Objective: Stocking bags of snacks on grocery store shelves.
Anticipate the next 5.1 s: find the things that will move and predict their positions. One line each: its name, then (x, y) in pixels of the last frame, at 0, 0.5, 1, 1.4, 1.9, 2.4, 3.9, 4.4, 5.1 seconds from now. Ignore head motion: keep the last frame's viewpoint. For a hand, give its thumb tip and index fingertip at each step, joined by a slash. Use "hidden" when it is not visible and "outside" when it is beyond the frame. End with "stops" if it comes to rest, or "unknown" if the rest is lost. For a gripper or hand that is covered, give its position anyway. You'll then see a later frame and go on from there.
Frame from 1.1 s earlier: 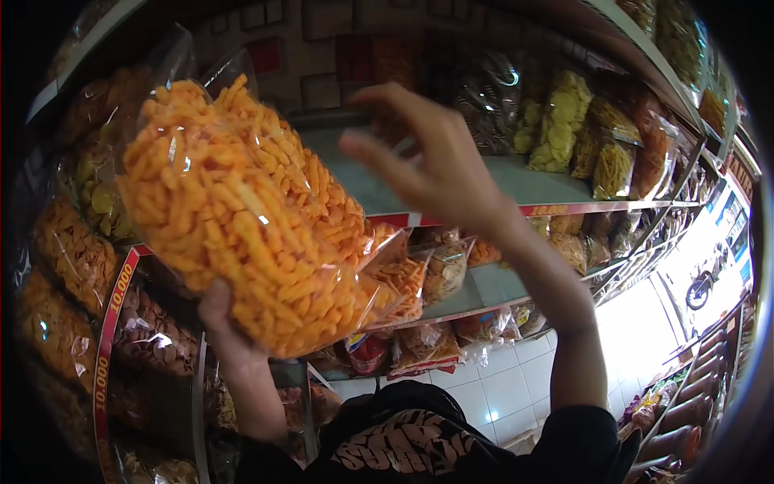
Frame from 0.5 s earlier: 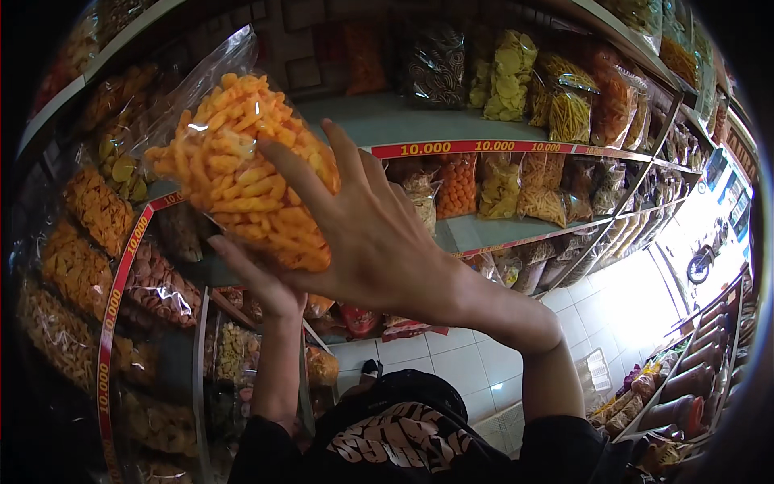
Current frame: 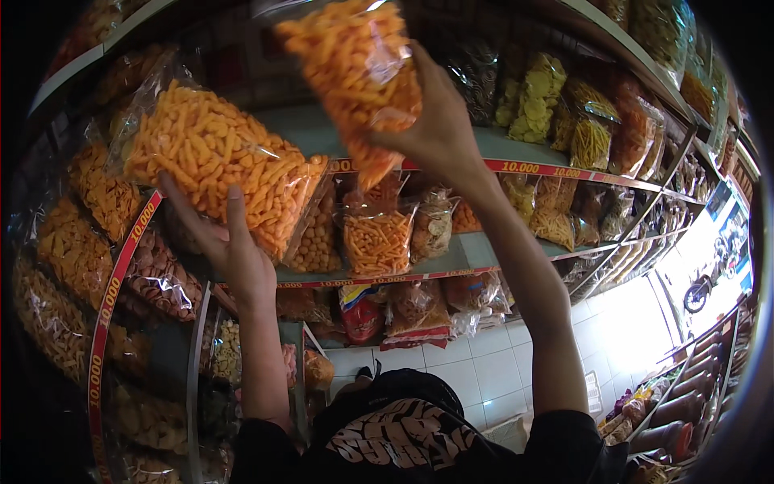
clear bag of orange puff sticks: (353, 80) (397, 61) (398, 68) (398, 68) (401, 70) (401, 70) hidden hidden hidden
clear bag of orange puff sticks: (221, 165) (211, 145) (246, 117) (247, 126) (300, 110) (382, 102) (400, 74) (469, 81) hidden
bag of dark swirl-patterned crackers: (472, 82) (472, 82) (472, 82) (472, 82) (477, 77) (464, 79) (462, 78) (520, 95) hidden
left hand: (233, 187)/(165, 174) (217, 177)/(161, 160) (243, 157)/(189, 132) (249, 174)/(194, 146) (296, 146)/(243, 107) (369, 114)/(321, 66) (399, 80)/(367, 68) (516, 311)/(547, 281) (481, 445)/(490, 449)
right hand: (372, 132)/(416, 45) (383, 72)/(428, 50) (388, 81)/(429, 58) (388, 83)/(412, 57) (471, 103)/(476, 72) (447, 105)/(459, 63) (456, 111)/(457, 68) (538, 341)/(545, 321) outside

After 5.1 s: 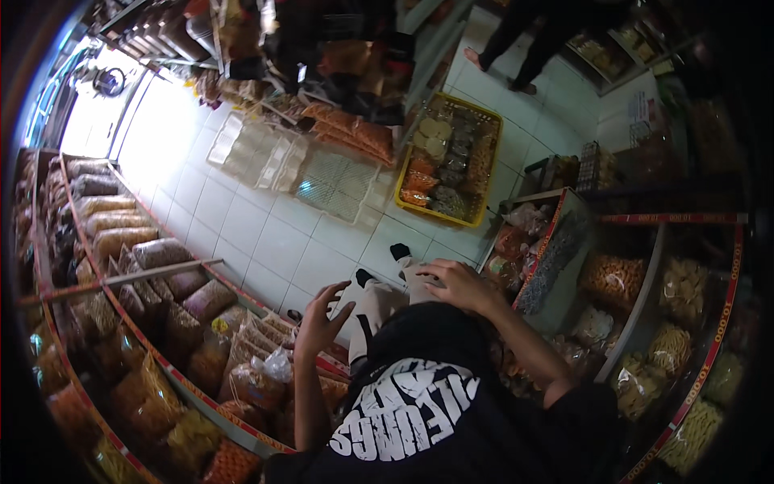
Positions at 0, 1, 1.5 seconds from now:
clear bag of orange snacks: (415, 197) (408, 201) (402, 215)
left hand: (355, 306)/(348, 283) (392, 230)/(393, 221) (403, 229)/(396, 211)
right hand: (426, 288)/(420, 273) (416, 208)/(416, 205) (421, 190)/(425, 187)

